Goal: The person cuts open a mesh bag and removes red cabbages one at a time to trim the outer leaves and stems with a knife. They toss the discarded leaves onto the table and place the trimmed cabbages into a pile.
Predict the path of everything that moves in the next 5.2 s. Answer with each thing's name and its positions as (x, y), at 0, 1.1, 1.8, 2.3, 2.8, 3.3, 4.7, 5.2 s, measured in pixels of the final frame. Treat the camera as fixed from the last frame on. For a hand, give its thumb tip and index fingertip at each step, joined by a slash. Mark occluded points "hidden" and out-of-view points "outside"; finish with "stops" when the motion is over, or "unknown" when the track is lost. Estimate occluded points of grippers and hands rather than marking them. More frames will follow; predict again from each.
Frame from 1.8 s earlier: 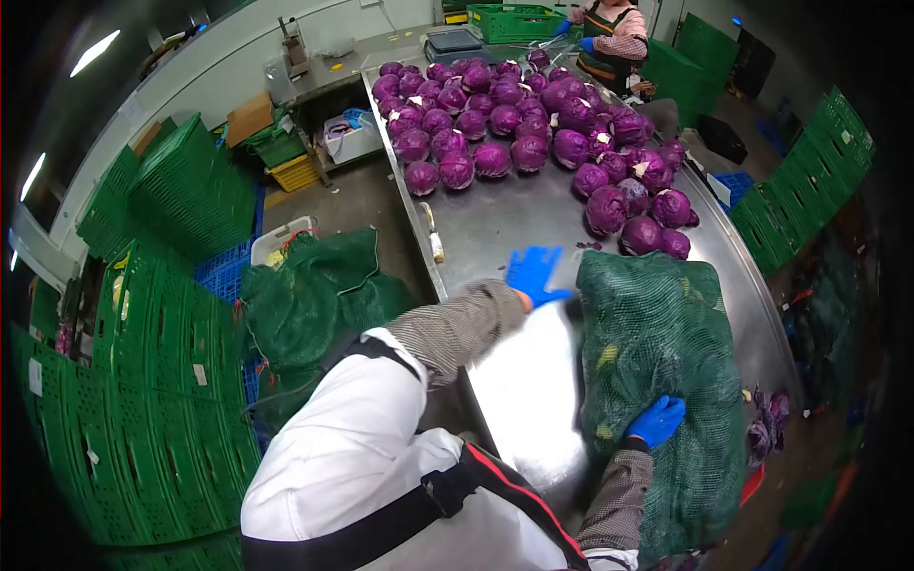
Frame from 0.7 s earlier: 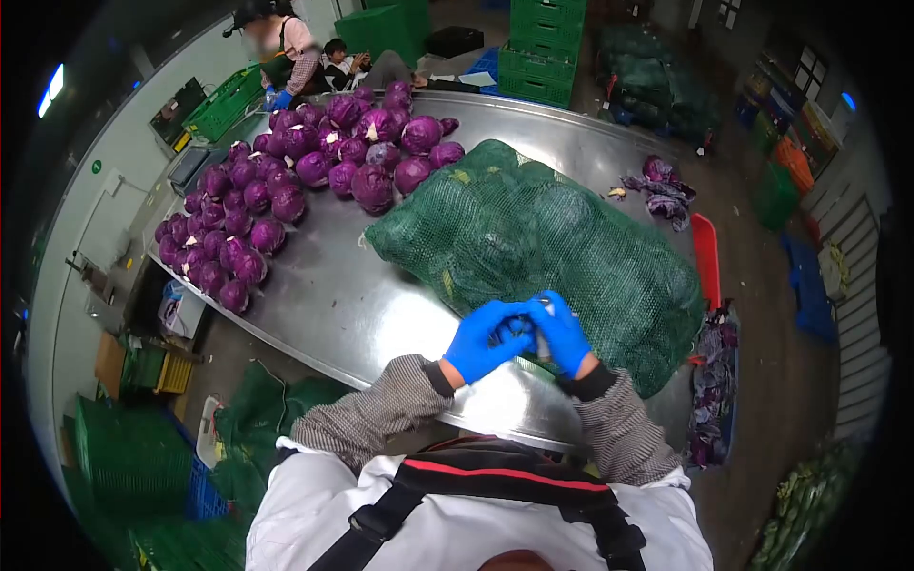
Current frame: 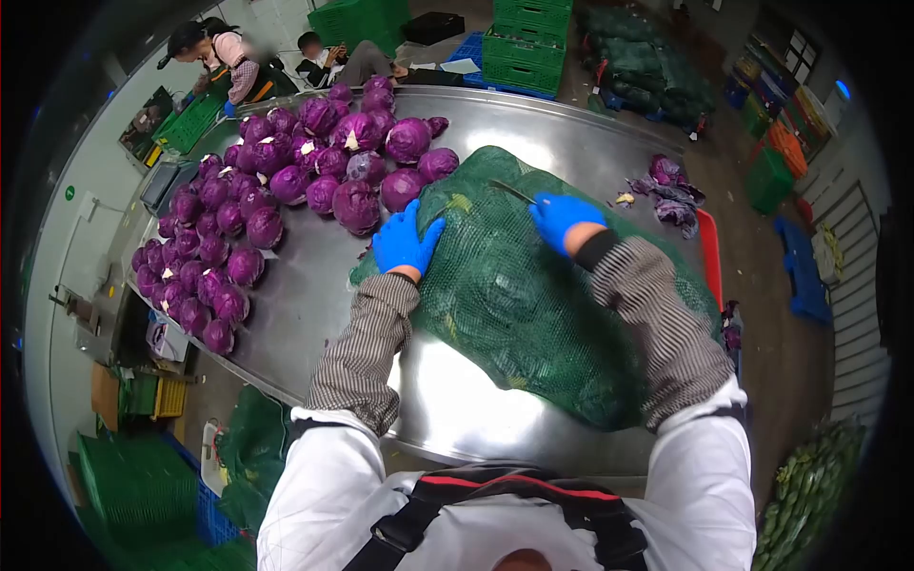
green mesh bag of cabbages: (528, 285) (553, 296) (595, 315) (630, 348) (646, 353) (626, 338) (540, 246) (535, 251)
knife: (520, 196) (609, 332) (649, 365) (729, 395) (718, 416) (710, 405) (556, 302) (510, 310)
left hand: (439, 224)/(413, 201) (422, 249)/(399, 221) (626, 387)/(611, 373) (626, 470)/(619, 450) (634, 499)/(628, 488) (554, 410)/(535, 381) (472, 345)/(460, 335) (467, 360)/(460, 351)
right hand: (534, 209)/(541, 210) (621, 336)/(621, 336) (644, 358)/(644, 357) (722, 398)/(722, 396) (715, 424)/(716, 420) (681, 419)/(690, 407) (545, 291)/(544, 305) (501, 300)/(493, 316)

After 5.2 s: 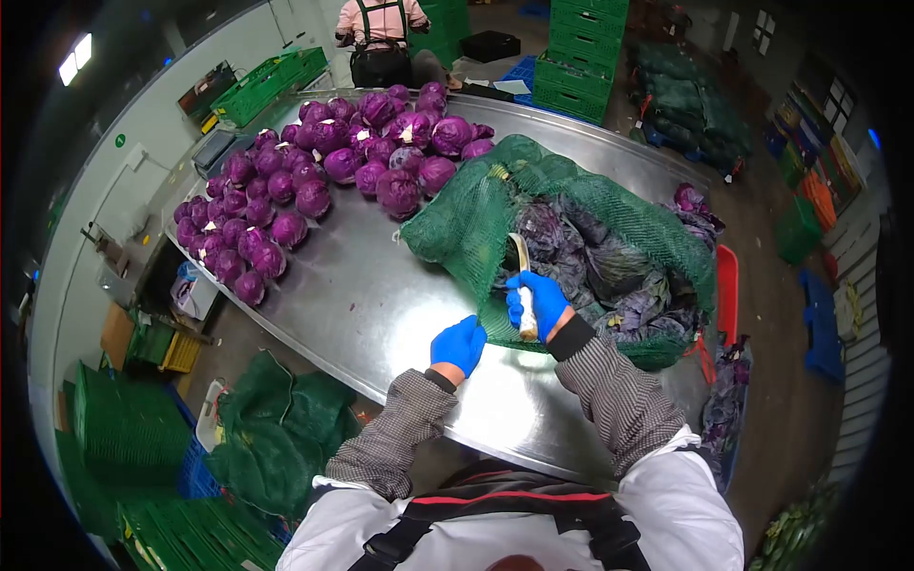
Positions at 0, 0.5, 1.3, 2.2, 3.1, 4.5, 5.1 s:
green mesh bag of cabbages: (557, 250) (568, 250) (579, 260) stops
knife: (524, 274) (467, 261) (672, 366) (701, 378) (696, 434) (682, 411) (715, 406)
red cabbage: (664, 331) (664, 331) (664, 331) (680, 380) (690, 409) (675, 424) (646, 433)
left hand: (481, 329)/(476, 322) (474, 335)/(469, 327) (608, 394)/(601, 386) (671, 402)/(660, 394) (707, 426)/(688, 379) (678, 456)/(686, 403) (662, 432)/(640, 405)
right hand: (518, 276)/(509, 288) (462, 261)/(468, 268) (659, 383)/(657, 380) (700, 389)/(700, 369) (698, 443)/(702, 437) (680, 444)/(689, 421) (704, 423)/(708, 419)

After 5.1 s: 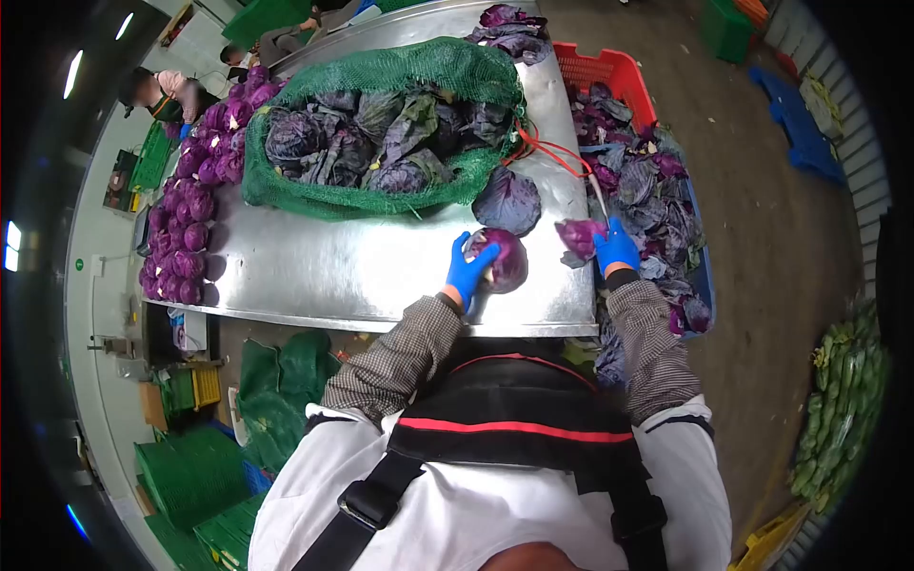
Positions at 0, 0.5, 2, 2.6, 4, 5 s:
knife: (600, 203) (544, 235) (554, 233) (554, 220) (551, 228) (509, 204)
red cabbage: (497, 260) (519, 249) (519, 250) (505, 261) (516, 243) (488, 250)
left hand: (495, 251)/(472, 232) (525, 274)/(509, 212) (516, 268)/(498, 219) (491, 280)/(503, 216) (526, 258)/(490, 211) (464, 241)/(482, 215)
right hand: (589, 228)/(602, 223) (530, 256)/(546, 231) (553, 267)/(557, 249) (540, 244)/(550, 237) (554, 238)/(559, 235) (510, 252)/(514, 222)

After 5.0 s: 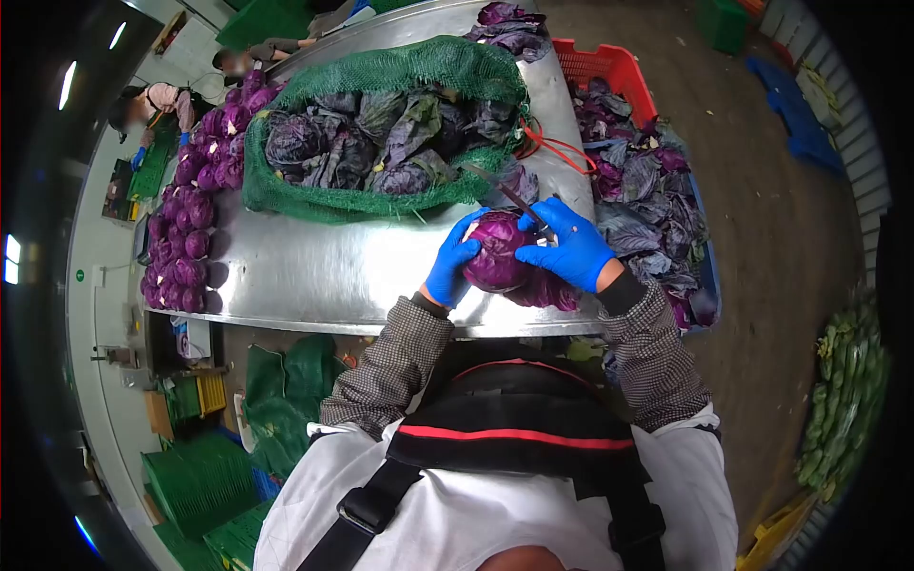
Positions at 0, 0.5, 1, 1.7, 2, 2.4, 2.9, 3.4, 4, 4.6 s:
knife: (520, 204) (574, 195) (529, 227) (554, 232) (543, 228) (540, 259) (559, 235) (553, 207) (604, 212) (564, 200)
red cabbage: (498, 251) (479, 238) (484, 252) (510, 242) (512, 255) (527, 265) (534, 265) (505, 253) (496, 242) (470, 240)
left hand: (474, 243)/(491, 215) (438, 230)/(483, 214) (481, 268)/(499, 229) (479, 251)/(501, 231) (527, 291)/(496, 223) (539, 284)/(512, 231) (538, 294)/(519, 230) (508, 279)/(489, 222) (458, 240)/(494, 224) (419, 235)/(481, 227)
right hand: (521, 253)/(524, 222) (546, 234)/(572, 207) (530, 263)/(540, 250) (546, 252)/(555, 218) (552, 243)/(537, 256) (562, 281)/(565, 273) (552, 245)/(560, 235) (548, 250)/(557, 220) (572, 254)/(582, 239) (535, 233)/(544, 213)

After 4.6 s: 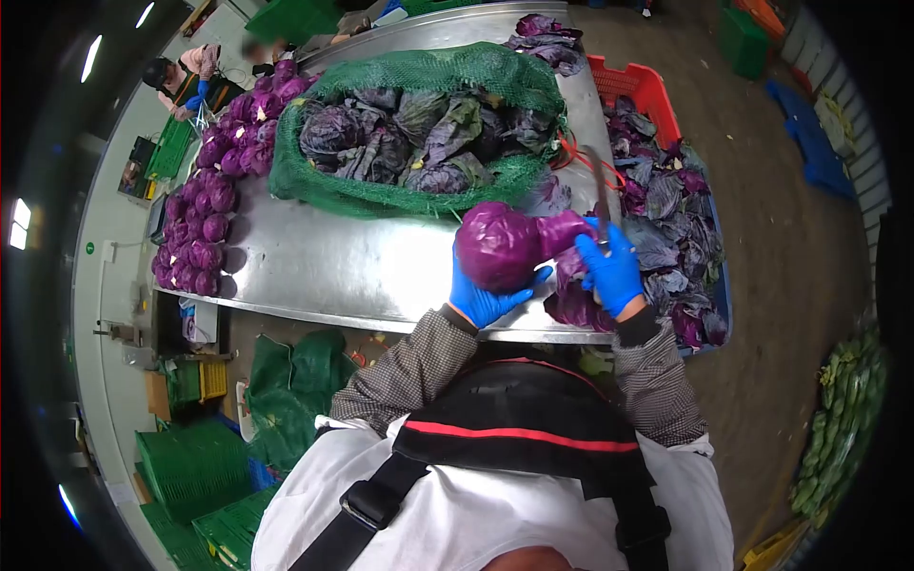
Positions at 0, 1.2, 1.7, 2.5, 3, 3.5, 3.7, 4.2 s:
knife: (603, 211) (473, 165) (596, 232) (594, 241) (589, 243) (586, 248) (628, 226) (563, 269)
red cabbage: (497, 246) (224, 239) stops
red cabbage: (441, 177) (431, 185) (518, 231) (562, 238) (562, 234) (546, 258) (546, 275) (532, 282)
left hand: (459, 233)/(520, 231) (412, 186)/(418, 189) (523, 253)/(515, 197) (572, 256)/(548, 198) (577, 243)/(544, 196) (540, 269)/(531, 219) (544, 182)/(528, 155) (537, 301)/(523, 246)
right hand: (575, 241)/(582, 223) (454, 179)/(477, 183) (578, 250)/(579, 251) (595, 267)/(600, 261) (596, 254)/(596, 250) (580, 261)/(588, 240) (615, 239)/(617, 232) (554, 281)/(561, 278)

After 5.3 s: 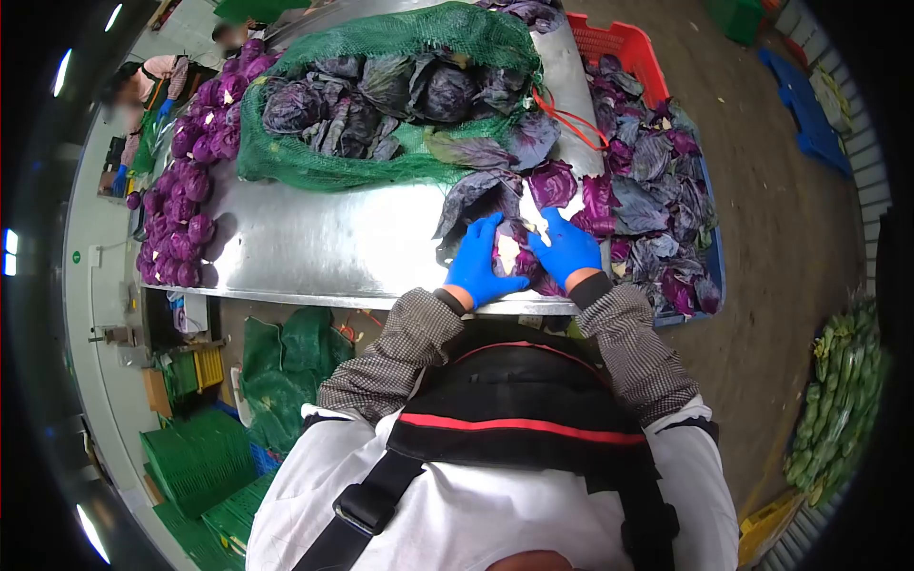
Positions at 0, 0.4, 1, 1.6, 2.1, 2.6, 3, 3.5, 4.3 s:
knife: (537, 218) (523, 217) (532, 213) (568, 236) (557, 195) (569, 216) (610, 158) (571, 188) (653, 147)
red cabbage: (516, 253) (506, 253) (520, 250) (539, 236) (532, 242) (517, 247) (502, 228) (469, 216) (457, 234)
left hand: (523, 279)/(495, 214) (514, 286)/(488, 222) (519, 271)/(505, 216) (546, 259)/(517, 194) (534, 274)/(515, 202) (517, 278)/(497, 212) (460, 215)/(511, 209) (440, 217)/(474, 191) (441, 221)/(500, 213)
right hand: (540, 233)/(549, 221) (523, 238)/(541, 220) (531, 248)/(542, 210) (572, 245)/(578, 239) (557, 209)/(560, 199) (557, 240)/(565, 209) (606, 197)/(606, 169) (547, 214)/(563, 200) (603, 162)/(615, 162)

